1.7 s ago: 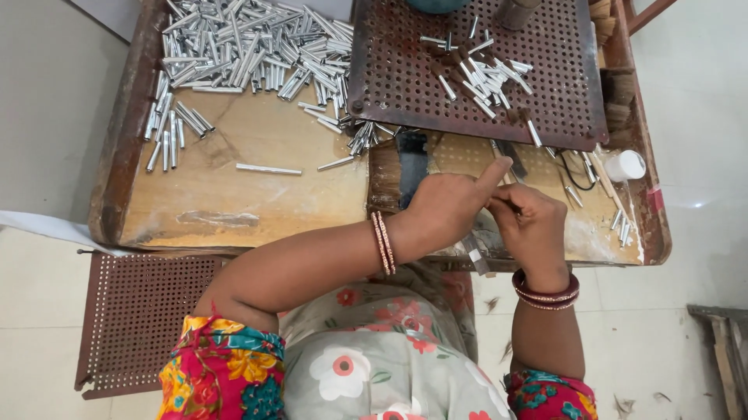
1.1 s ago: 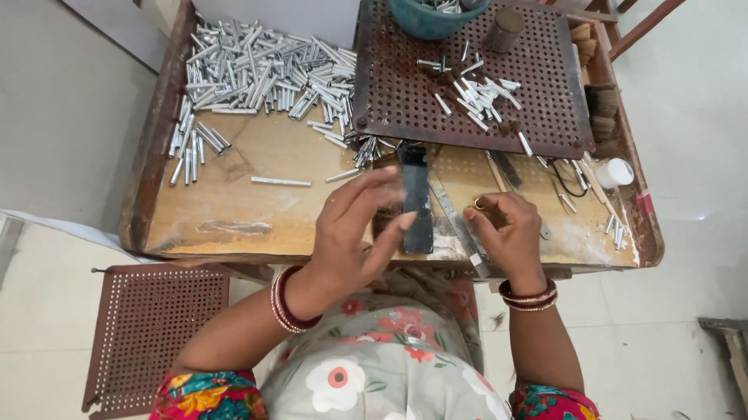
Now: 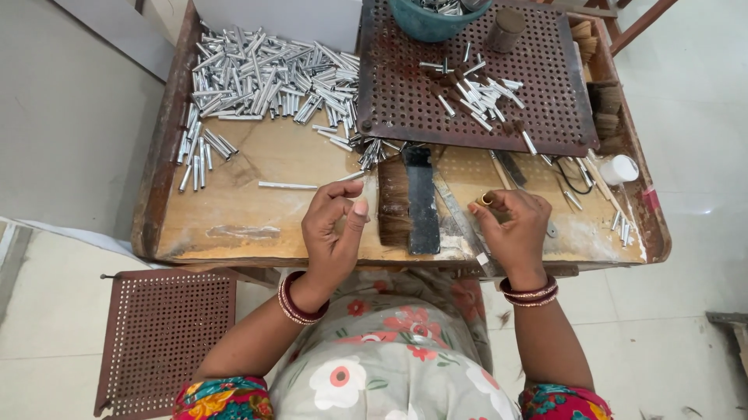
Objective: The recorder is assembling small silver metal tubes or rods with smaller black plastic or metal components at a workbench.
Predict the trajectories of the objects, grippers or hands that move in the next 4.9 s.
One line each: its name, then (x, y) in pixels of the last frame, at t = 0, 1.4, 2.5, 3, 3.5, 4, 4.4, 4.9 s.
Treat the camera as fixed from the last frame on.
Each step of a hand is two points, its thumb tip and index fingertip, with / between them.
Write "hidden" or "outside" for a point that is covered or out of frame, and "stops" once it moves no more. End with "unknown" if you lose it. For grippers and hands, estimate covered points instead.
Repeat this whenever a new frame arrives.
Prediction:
short brass tube: (487, 199) (466, 208) stops
silver metal tube: hidden hidden hidden hidden (457, 275) (443, 267) (445, 275) (437, 269)
tuft of brown bristles: hidden (475, 243) (516, 235) (502, 235) (463, 263) (457, 268) stops
left hand: (364, 206)/(362, 216) (456, 240)/(454, 226) (334, 143)/(340, 140) (338, 140)/(338, 137) (433, 286)/(454, 269) (424, 272)/(434, 259) (423, 278)/(436, 266) (427, 274)/(427, 264)
right hand: (475, 208)/(489, 203) (500, 244)/(493, 240) (526, 241)/(525, 235) (511, 238)/(513, 234) (474, 257)/(473, 252) (468, 265)/(464, 261) (452, 279)/(460, 267) (463, 278)/(469, 258)

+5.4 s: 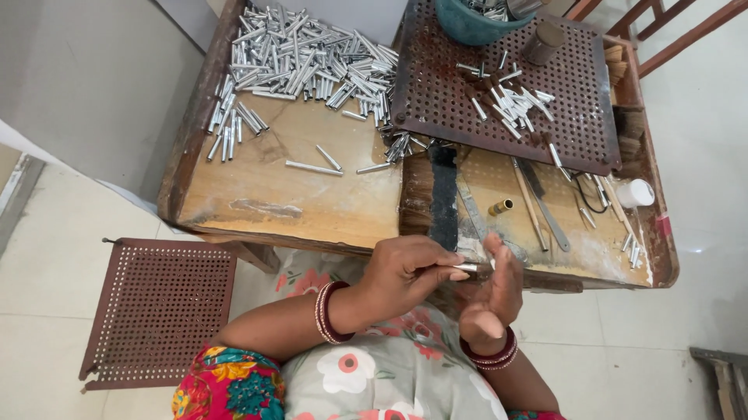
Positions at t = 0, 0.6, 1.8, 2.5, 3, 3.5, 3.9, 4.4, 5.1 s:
thin wooden stick: (529, 205) (519, 190) (524, 216) (524, 210) stops
silver metal tube: (465, 267) (423, 215) (423, 221) (463, 276) (460, 280) (475, 285) (512, 290) (509, 295) (477, 236)
tuft of brown bristles: (484, 270) (416, 208) (414, 212) hidden hidden (474, 263) (506, 283) (504, 283) hidden
left hand: (453, 272)/(457, 258) (426, 223)/(426, 220) (426, 231)/(425, 236) (453, 256)/(455, 259) (451, 255)/(452, 263) (471, 284)/(467, 285) (464, 330)/(456, 314) (469, 322)/(462, 296) (441, 236)/(443, 212)
right hand: (492, 328)/(502, 246) (526, 209)/(533, 212) (537, 241)/(540, 233) (462, 283)/(469, 273) (461, 289)/(467, 279) (457, 317)/(468, 303) (515, 295)/(519, 288) (512, 301)/(511, 292) (472, 237)/(471, 228)

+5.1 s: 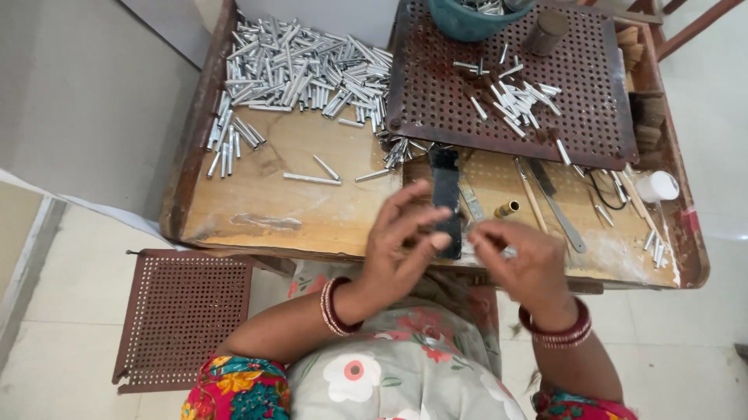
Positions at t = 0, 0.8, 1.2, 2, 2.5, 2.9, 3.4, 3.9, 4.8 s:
tuft of brown bristles: hidden hidden hidden (408, 239) (439, 256) (455, 260) (475, 266) (517, 205) (513, 204)
left hand: (442, 238)/(444, 213) (413, 235)/(399, 168) (363, 248)/(362, 174) (408, 248)/(404, 237) (432, 253)/(425, 256) (442, 257)/(437, 257) (463, 260)/(458, 262) (498, 222)/(494, 156) (488, 220)/(511, 141)
right hand: (476, 237)/(475, 228) (510, 235)/(478, 175) (483, 242)/(449, 215) (419, 237)/(425, 238) (444, 253)/(456, 255) (450, 262)/(454, 253) (469, 281)/(476, 247) (529, 203)/(528, 201) (488, 244)/(534, 189)

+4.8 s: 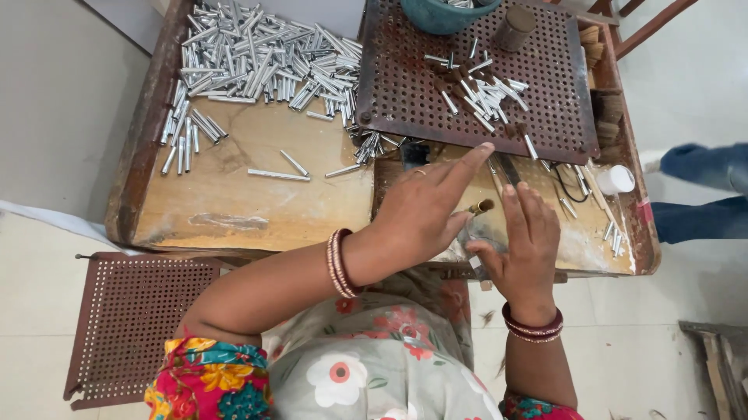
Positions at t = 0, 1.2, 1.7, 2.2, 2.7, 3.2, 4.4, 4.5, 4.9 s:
silver metal tube: (319, 115) (319, 115) (319, 115) (319, 115) (319, 115) (319, 115) (452, 286) (453, 277) (447, 263)
tuft of brown bristles: (487, 204) (491, 204) (489, 204) (488, 208) (476, 243) hidden (469, 258) (461, 259) (461, 263)
left hand: (463, 220)/(484, 141) (368, 202)/(360, 197) (368, 199)/(359, 195) (389, 208)/(379, 201) (462, 241)/(461, 235) (457, 249)/(450, 251) (448, 292)/(449, 286) (445, 284)/(444, 273) (429, 265)/(435, 254)
right hand: (463, 244)/(507, 188) (470, 214)/(487, 211) (467, 212)/(485, 212) (484, 201)/(489, 200) (501, 244)/(493, 240) (456, 260)/(464, 242) (482, 258)/(478, 252) (475, 257)/(474, 253) (472, 260)/(466, 257)

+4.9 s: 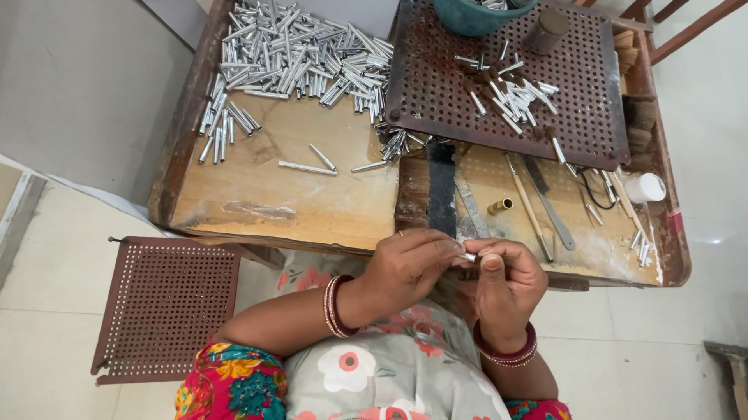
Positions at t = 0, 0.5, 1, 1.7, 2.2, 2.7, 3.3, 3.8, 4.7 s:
thin wooden stick: (531, 209) (531, 209) (531, 209) (531, 209) (536, 210) (472, 255) (541, 207) stops
silver metal tube: (466, 257) (466, 263) (462, 255) (458, 260) (412, 207) (426, 219) (462, 254) (464, 272) (484, 285)
tuft of brown bristles: (479, 258) (478, 258) (477, 258) (435, 222) (405, 197) (410, 199) (452, 240) (462, 253) (478, 273)
left hand: (447, 259)/(455, 247) (448, 264)/(455, 251) (449, 259)/(448, 254) (451, 264)/(454, 252) (414, 214)/(417, 212) (417, 215)/(418, 212) (462, 260)/(455, 251) (451, 252)/(454, 255) (476, 286)/(473, 280)
right hand: (491, 256)/(484, 252) (472, 269)/(481, 256) (485, 267)/(493, 250) (472, 276)/(476, 254) (542, 224)/(548, 230) (480, 265)/(492, 260) (480, 275)/(487, 247) (464, 281)/(471, 268) (476, 291)/(489, 283)

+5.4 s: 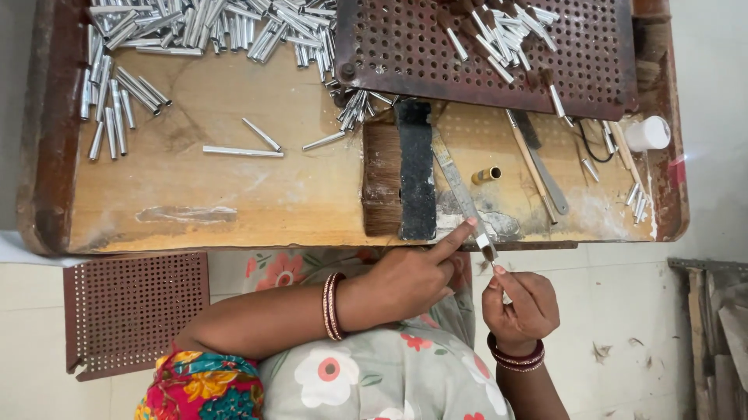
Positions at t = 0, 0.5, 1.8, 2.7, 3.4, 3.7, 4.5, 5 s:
short brass tube: (486, 176) (486, 176) (486, 176) (486, 176) (486, 176) (492, 164) (491, 174) (486, 158)
silver metal tube: (501, 283) (455, 273) (468, 51) stops
tuft of brown bristles: (490, 252) (460, 258) hidden hidden hidden hidden hidden hidden
tuft of brown bristles: hidden hidden (382, 228) (409, 238) (499, 201) (496, 161) (499, 172) (489, 157)
left hand: (446, 296)/(439, 274) (458, 275)/(451, 268) (333, 217)/(303, 169) (385, 246)/(374, 238) (414, 205)/(407, 199) (480, 177)/(501, 106) (484, 187)/(508, 80) (337, 167)/(320, 155)
right hand: (501, 273)/(499, 265) (441, 293)/(452, 294) (372, 225)/(377, 215) (421, 238)/(433, 227) (505, 212)/(502, 202) (510, 155)/(507, 155) (481, 209)/(534, 144) (473, 167)/(486, 157)

